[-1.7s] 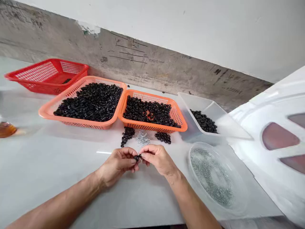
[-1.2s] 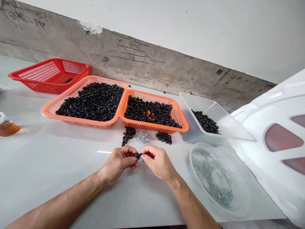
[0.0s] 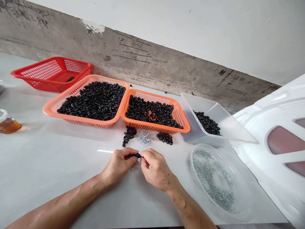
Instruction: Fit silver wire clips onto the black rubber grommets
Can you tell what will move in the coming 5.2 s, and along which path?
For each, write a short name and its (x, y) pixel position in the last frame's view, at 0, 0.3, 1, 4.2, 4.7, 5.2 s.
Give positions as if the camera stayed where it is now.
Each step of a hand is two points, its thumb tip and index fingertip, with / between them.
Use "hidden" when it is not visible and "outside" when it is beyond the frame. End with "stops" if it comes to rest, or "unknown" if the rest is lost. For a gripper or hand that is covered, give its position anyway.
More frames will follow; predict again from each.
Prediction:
black rubber grommet: hidden hidden hidden hidden (163, 143) (155, 155)
left hand: (137, 159)/(139, 154) (136, 161)/(142, 162) (135, 162)/(141, 165) unknown
right hand: (146, 159)/(141, 162) (145, 158)/(143, 163) (140, 161)/(140, 164) (171, 145)/(170, 143) (164, 145)/(161, 142) (158, 150)/(154, 147)

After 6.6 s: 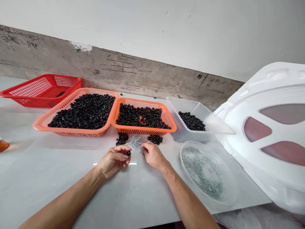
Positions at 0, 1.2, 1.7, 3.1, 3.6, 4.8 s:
black rubber grommet: (128, 153) (127, 153) (130, 155) (138, 187) (132, 185) (132, 161)
left hand: (128, 159)/(130, 150) (126, 158)/(130, 150) (132, 161)/(134, 152) (141, 194)/(141, 186) (134, 193)/(135, 183) (133, 163)/(133, 158)
right hand: (145, 150)/(141, 150) (144, 151)/(142, 154) (139, 153)/(138, 157) (129, 147)/(124, 147) (124, 146)/(121, 148) (137, 159)/(135, 159)

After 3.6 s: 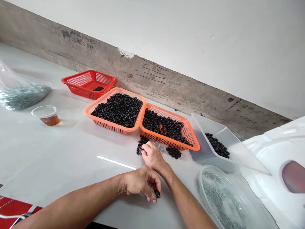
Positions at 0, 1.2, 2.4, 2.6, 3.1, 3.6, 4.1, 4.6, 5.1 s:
black rubber grommet: (157, 194) (155, 169) (155, 166) (154, 167) (154, 167) (154, 170) (154, 169) (162, 165) (170, 161)
left hand: (160, 202)/(160, 193) (157, 171)/(157, 167) (155, 169)/(155, 164) (154, 170)/(155, 166) (154, 170)/(154, 166) (152, 172)/(156, 172) (153, 171)/(157, 172) (158, 174)/(160, 167) (156, 168)/(155, 162)
right hand: (146, 151)/(143, 152) (159, 169)/(157, 168) (160, 170)/(157, 170) (161, 170)/(156, 169) (161, 171)/(157, 171) (157, 171)/(155, 173) (158, 171)/(155, 169) (155, 176)/(149, 171) (180, 162)/(172, 156)

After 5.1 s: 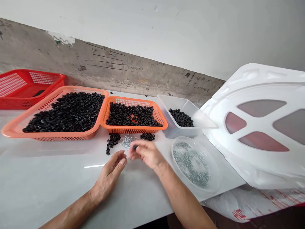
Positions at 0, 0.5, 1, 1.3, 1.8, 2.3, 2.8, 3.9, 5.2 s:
black rubber grommet: hidden hidden (148, 141) (143, 145) hidden hidden hidden hidden hidden
left hand: (125, 160)/(126, 153) (126, 163)/(127, 159) (126, 165)/(128, 163) (127, 164)/(128, 161) (125, 160)/(126, 158) (123, 158)/(125, 156) (120, 156)/(120, 147) (122, 163)/(121, 148) (124, 164)/(125, 155)
right hand: (143, 145)/(137, 142) (155, 136)/(152, 135) (149, 142)/(146, 142) (145, 145)/(145, 146) (133, 147)/(127, 145) (136, 148)/(127, 144) (141, 144)/(136, 143) (132, 147)/(128, 148) (143, 145)/(140, 145)

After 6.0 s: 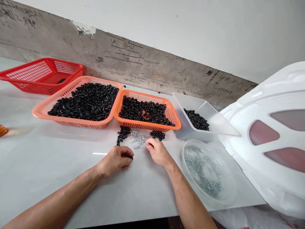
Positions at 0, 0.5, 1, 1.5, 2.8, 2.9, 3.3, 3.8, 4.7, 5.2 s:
black rubber grommet: (131, 158) hidden hidden hidden hidden hidden hidden hidden (133, 154) (133, 152)
silver wire clip: (145, 145) (136, 154) (136, 152) (136, 152) (135, 152) (135, 153) (135, 151) (136, 151) (139, 147) (139, 149)
left hand: (131, 161)/(135, 159) (136, 154)/(136, 158) (135, 153)/(135, 159) (136, 152)/(135, 160) (136, 154)/(137, 154) (135, 154)/(138, 154) (135, 153)/(136, 157) (134, 153)/(137, 154) (136, 156)/(136, 150) (135, 154)/(135, 148)
right hand: (148, 145)/(147, 148) (138, 155)/(139, 156) (138, 153)/(138, 157) (140, 152)/(138, 156) (136, 152)/(136, 154) (136, 151)/(136, 154) (137, 150)/(135, 152) (139, 151)/(138, 151) (142, 148)/(139, 147) (142, 149)/(140, 151)

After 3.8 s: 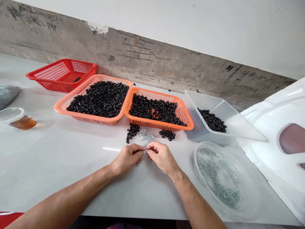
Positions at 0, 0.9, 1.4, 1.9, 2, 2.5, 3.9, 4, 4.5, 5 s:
black rubber grommet: hidden (143, 153) (142, 151) (144, 153) (143, 152) (149, 180) (145, 183) (140, 175) (139, 142) (143, 150)
black rubber grommet: hidden hidden hidden hidden hidden hidden hidden hidden (154, 141) (146, 148)
left hand: (144, 152)/(146, 153) (145, 155)/(146, 149) (144, 153)/(145, 147) (145, 155)/(145, 151) (145, 154)/(144, 150) (148, 184)/(151, 179) (142, 187)/(148, 183) (138, 177)/(144, 173) (139, 145)/(140, 142) (144, 152)/(145, 149)
right hand: (148, 150)/(147, 151) (151, 148)/(148, 147) (151, 149)/(149, 150) (150, 154)/(145, 155) (149, 155)/(143, 156) (159, 156)/(157, 162) (142, 140)/(138, 141) (148, 140)/(144, 141) (156, 143)/(154, 141) (149, 148)/(145, 146)

